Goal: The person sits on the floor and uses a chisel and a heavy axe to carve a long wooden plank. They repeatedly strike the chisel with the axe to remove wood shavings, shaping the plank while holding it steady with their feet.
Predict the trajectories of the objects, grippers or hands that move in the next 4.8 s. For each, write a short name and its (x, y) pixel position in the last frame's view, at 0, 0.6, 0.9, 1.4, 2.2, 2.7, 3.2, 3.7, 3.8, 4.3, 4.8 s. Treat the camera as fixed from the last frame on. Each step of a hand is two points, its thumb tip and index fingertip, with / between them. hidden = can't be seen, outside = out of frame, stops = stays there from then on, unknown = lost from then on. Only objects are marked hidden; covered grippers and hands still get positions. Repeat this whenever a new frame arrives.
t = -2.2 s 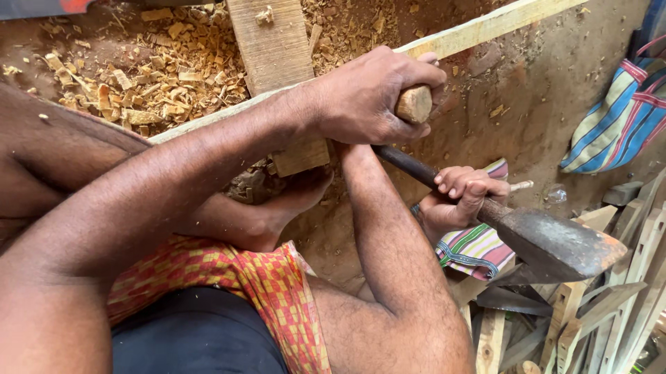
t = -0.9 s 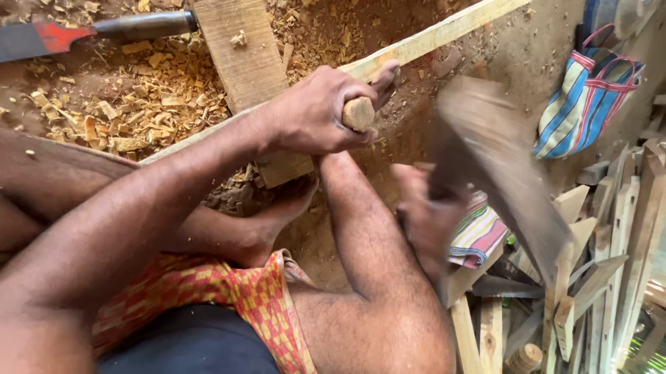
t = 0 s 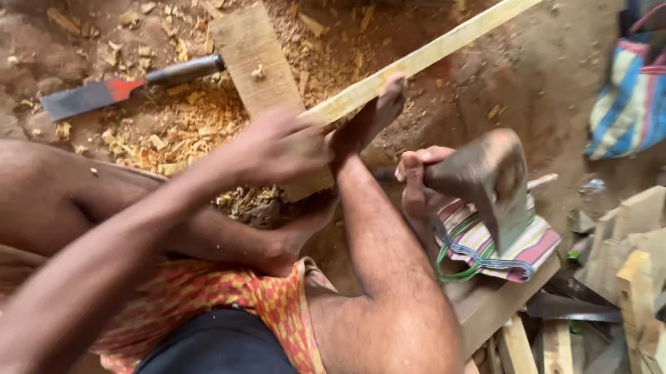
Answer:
chisel with round wooden handle: (304, 138) (364, 89) (352, 117) (379, 113) (389, 108) (375, 120) (375, 116) (342, 124) (342, 122) (327, 110) (323, 102)
heavy axe (adze) with dark handle: (468, 179) (481, 200) (487, 207) (499, 214) (498, 209) (544, 203) (623, 223) (499, 173) (606, 188) (408, 150) (442, 175)
left hand: (332, 155)/(324, 149) (389, 95)/(358, 114) (368, 120)/(345, 123) (394, 136)/(377, 119) (400, 121)/(393, 107) (379, 141)/(379, 130) (382, 138)/(370, 133) (356, 149)/(354, 137) (355, 145)/(352, 137) (344, 128)/(362, 112) (357, 119)/(346, 120)
right hand: (413, 160)/(431, 155) (435, 168)/(453, 174) (440, 171)/(457, 178) (446, 175)/(463, 180) (447, 178)/(462, 179) (500, 168)/(534, 154) (586, 197)/(626, 182) (418, 163)/(436, 156) (446, 157)/(475, 152) (376, 164)/(383, 137) (395, 153)/(402, 143)

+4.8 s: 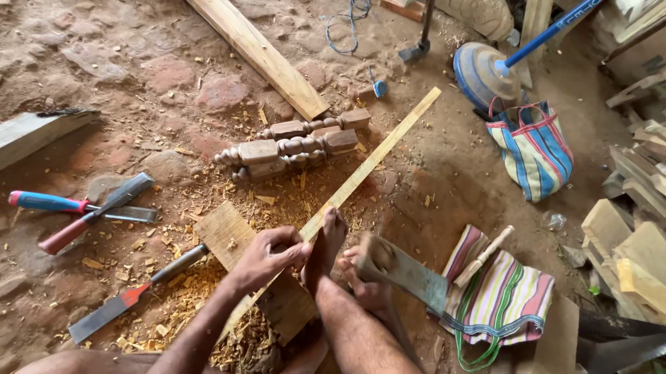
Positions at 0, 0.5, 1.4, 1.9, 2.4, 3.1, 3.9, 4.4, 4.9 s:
chisel with round wooden handle: (279, 249) (224, 311) (314, 220) (286, 243) (318, 233) (310, 219) (312, 228) (313, 249) (306, 250)
heavy axe (adze) with dark handle: (387, 266) (405, 269) (404, 267) (417, 264) (436, 264) (426, 264) (460, 243) (450, 250) (351, 240)
left hand: (306, 252)/(301, 255) (249, 301)/(246, 312) (333, 211)/(318, 221) (312, 259)/(298, 254) (338, 242)/(315, 234) (337, 223)/(318, 221) (331, 239)/(320, 236) (324, 262)/(322, 255) (322, 261)/(326, 241)
right hand: (346, 264)/(348, 255) (358, 260)/(364, 255) (356, 258)/(365, 255) (313, 220)/(320, 212) (328, 231)/(316, 222) (381, 262)/(392, 249) (416, 234)/(433, 208) (383, 256)/(393, 248) (341, 278)/(352, 262)

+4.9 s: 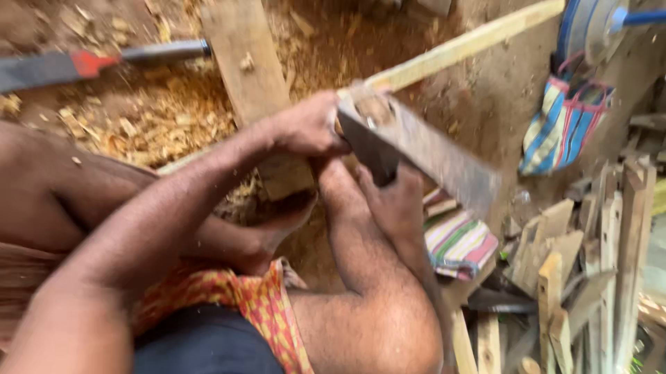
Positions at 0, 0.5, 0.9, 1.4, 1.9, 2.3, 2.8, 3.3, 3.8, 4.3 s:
chisel with round wooden handle: (341, 125) (337, 112) (247, 150) (340, 115) (360, 93) (334, 91) (376, 108) (375, 109) (378, 95) (368, 112)
heavy axe (adze) with dark handle: (395, 140) (399, 139) (455, 185) (448, 194) (449, 190) (469, 214) (477, 218) (479, 213) (479, 217) (424, 131)
left hand: (356, 147)/(367, 126) (353, 135)/(360, 114) (297, 143)/(283, 155) (389, 107)/(367, 114) (383, 96)/(366, 104) (364, 127)/(353, 107) (385, 125)/(382, 111) (387, 127)/(382, 112) (396, 125)/(378, 111) (372, 130)/(372, 123)
right hand: (365, 174)/(380, 162) (364, 157)/(371, 151) (336, 105)/(346, 97) (408, 165)/(423, 164) (418, 174)/(434, 161) (375, 98)/(399, 91) (380, 102)/(390, 110) (416, 153)/(430, 159) (438, 183)/(448, 184) (403, 169)/(406, 156)

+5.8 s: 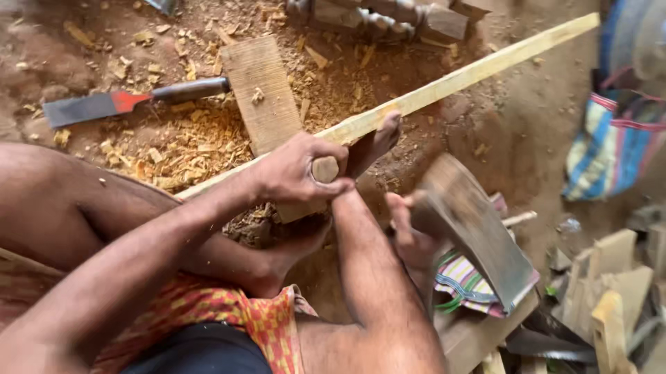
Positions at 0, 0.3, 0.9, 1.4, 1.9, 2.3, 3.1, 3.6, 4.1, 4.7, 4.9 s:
chisel with round wooden handle: (325, 169) (356, 140) (383, 122) (280, 146) (260, 121) (258, 120) (256, 138) (251, 133) (337, 140) (360, 131) (374, 137)
heavy axe (adze) with dark handle: (458, 218) (476, 212) (484, 223) (482, 229) (461, 218) (435, 203) (449, 237) (440, 231) (462, 245) (473, 256) (473, 253)
left hand: (345, 187)/(339, 177) (380, 146)/(356, 157) (391, 122)/(375, 132) (284, 152)/(279, 146) (272, 143)/(266, 130) (283, 146)/(273, 128) (278, 158)/(251, 151) (259, 152)/(265, 144) (350, 173)/(351, 141) (409, 151)/(381, 133) (396, 167)/(378, 137)
right hand: (394, 201)/(402, 197) (402, 172)/(417, 172) (436, 192)/(451, 193) (365, 127)/(399, 114) (401, 168)/(413, 157) (399, 190)/(409, 192) (408, 197)/(420, 202) (401, 195)/(413, 198) (411, 211)/(423, 210) (420, 220)/(434, 216) (416, 220)/(429, 215)

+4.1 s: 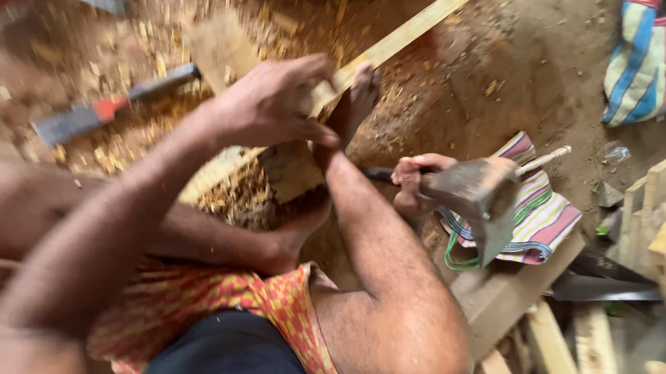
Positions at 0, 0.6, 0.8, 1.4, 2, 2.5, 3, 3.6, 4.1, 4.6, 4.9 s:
chisel with round wooden handle: (305, 102) (318, 83) (334, 86) (351, 97) (351, 97) (361, 106) hidden hidden (337, 112) (296, 144) (272, 162)
heavy axe (adze) with dark handle: (470, 192) (479, 200) (477, 197) (492, 195) (493, 197) (485, 184) (437, 100) (407, 97) (563, 125) (373, 115) (417, 140)
left hand: (325, 134)/(321, 99) (372, 92)/(341, 80) (362, 115)/(340, 87) (367, 114)/(351, 98) (367, 114)/(353, 101) (373, 114)/(366, 99) (369, 123)/(373, 100) (361, 127)/(362, 107) (353, 131)/(349, 125) (340, 127)/(353, 93) (297, 166)/(294, 166)
right hand: (408, 165)/(423, 162) (417, 172)/(432, 166) (411, 173)/(426, 165) (419, 172)/(437, 163) (423, 172)/(440, 166) (427, 164)/(446, 157) (420, 154)/(432, 132) (395, 153)/(413, 131) (386, 152)/(403, 139) (354, 150)/(365, 135) (350, 96)/(367, 78)

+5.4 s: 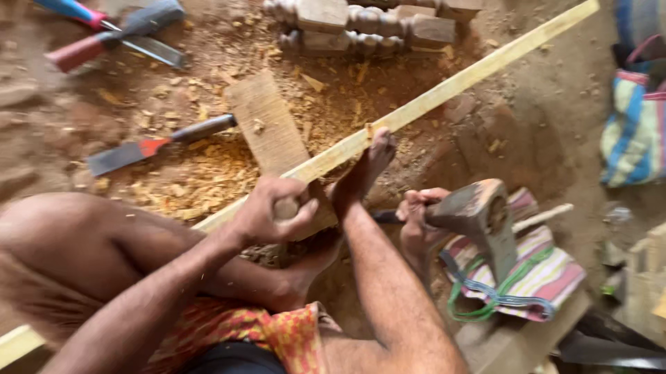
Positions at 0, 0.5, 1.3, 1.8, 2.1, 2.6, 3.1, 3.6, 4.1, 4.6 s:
chisel with round wooden handle: (286, 209) (361, 147) (367, 151) (370, 142) (381, 163) (372, 158) (373, 174) (365, 174) (359, 170) (346, 174)
heavy axe (adze) with dark handle: (470, 213) (474, 215) (496, 231) (494, 230) (502, 234) (602, 217) (567, 245) (610, 254) (428, 181) (462, 222)
left hand: (345, 186)/(330, 193) (380, 141)/(357, 163) (386, 172)/(369, 158) (396, 149)/(372, 142) (398, 174)/(383, 164) (378, 181)/(374, 169) (374, 196)/(375, 182) (368, 189)/(368, 183) (370, 190)/(382, 166) (367, 183)/(354, 180)
right hand: (381, 141)/(387, 131) (386, 168)/(390, 158) (354, 168)/(370, 166) (410, 196)/(431, 195) (437, 211)/(458, 209) (500, 206)/(500, 197) (537, 248)/(519, 201) (542, 214)/(520, 197) (386, 199)/(395, 186) (393, 209)/(405, 203)

